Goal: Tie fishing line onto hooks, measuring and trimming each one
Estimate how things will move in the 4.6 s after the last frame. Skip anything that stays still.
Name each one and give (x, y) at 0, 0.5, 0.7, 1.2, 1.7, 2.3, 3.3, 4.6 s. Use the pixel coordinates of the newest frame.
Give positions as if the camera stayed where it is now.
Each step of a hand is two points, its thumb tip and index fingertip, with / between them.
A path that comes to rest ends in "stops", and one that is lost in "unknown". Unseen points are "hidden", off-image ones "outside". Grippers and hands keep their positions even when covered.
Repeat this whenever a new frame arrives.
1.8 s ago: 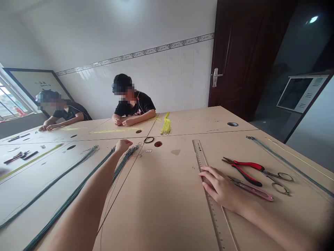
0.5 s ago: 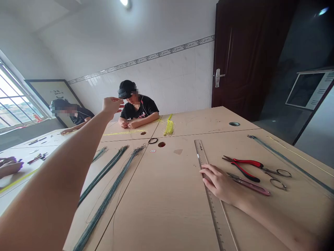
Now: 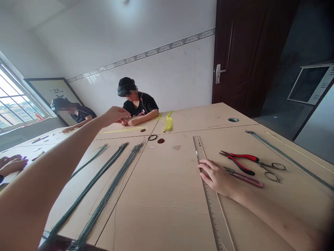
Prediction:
teal fishing line bundle with hooks: (109, 194) (109, 194) (109, 194) (109, 194) (109, 194) (109, 194) (115, 197) (121, 202)
left hand: (130, 114)/(130, 116) (110, 202)/(113, 195) (126, 174)/(120, 177) (138, 166)/(138, 162) (138, 164)/(137, 162) (138, 165)/(137, 163) (159, 146)/(156, 147) (143, 210)/(136, 191)
right hand: (202, 172)/(198, 169) (202, 173)/(198, 170) (202, 173)/(198, 169) (202, 173)/(198, 169) (201, 173)/(198, 169) (201, 173)/(198, 169) (201, 174)/(198, 170) (166, 206)/(160, 193)

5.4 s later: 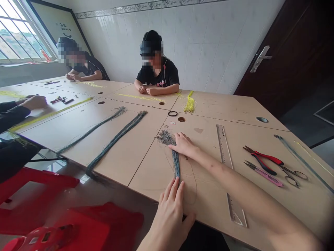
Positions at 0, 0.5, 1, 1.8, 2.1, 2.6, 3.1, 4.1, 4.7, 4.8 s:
teal fishing line bundle with hooks: (177, 171) (174, 164) (157, 156) (136, 137) (139, 140) stops
single fishing line with hook: (195, 185) (195, 185) (195, 185) (195, 185) (156, 150) (158, 146) (160, 147) (164, 145) (168, 150) (169, 151)
left hand: (190, 209)/(183, 183) (181, 194)/(185, 180) (156, 176)/(161, 166) (136, 161)/(130, 154) (131, 144)/(130, 139) (159, 125)/(159, 118) stops
right hand: (171, 143)/(172, 137) (164, 134)/(166, 131) (159, 128)/(161, 128) unknown

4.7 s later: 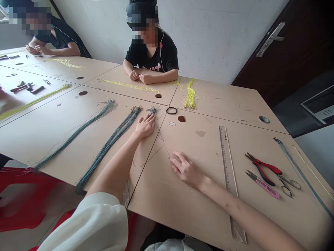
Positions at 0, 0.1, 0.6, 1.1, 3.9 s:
single fishing line with hook: (165, 148) (166, 149) (173, 161) (179, 172) (206, 143)
right hand: (172, 167)/(169, 161) (175, 171)/(172, 165) (191, 194)/(186, 189) (201, 228)/(194, 219) (224, 113)/(223, 112)

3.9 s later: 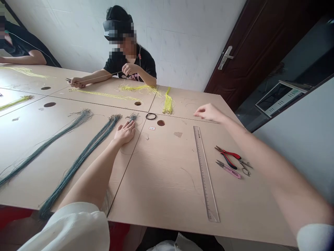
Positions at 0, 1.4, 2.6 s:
single fishing line with hook: (183, 143) (183, 193) (157, 205)
right hand: (193, 115)/(193, 114) (149, 153)/(148, 147) (167, 229)/(161, 229)

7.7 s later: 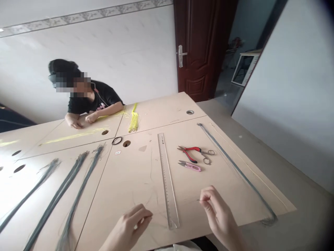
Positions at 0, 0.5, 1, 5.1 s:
single fishing line with hook: (154, 199) (150, 204) (147, 197) outside
right hand: (204, 200)/(203, 206) (201, 167)/(200, 167) (168, 194)/(170, 199) outside

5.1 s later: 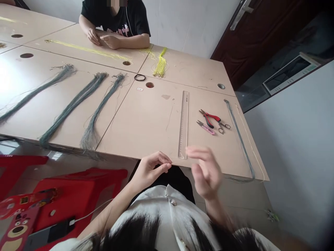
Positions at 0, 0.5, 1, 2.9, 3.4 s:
single fishing line with hook: (171, 157) (179, 140) (192, 139) (184, 136) (180, 149)
left hand: (171, 164)/(168, 168) (187, 149)/(183, 155) (178, 139)/(181, 139) (121, 114)/(122, 116) (116, 114)/(115, 113)
right hand: (188, 165)/(183, 155) (186, 153)/(183, 145) (206, 142)/(205, 142) unknown

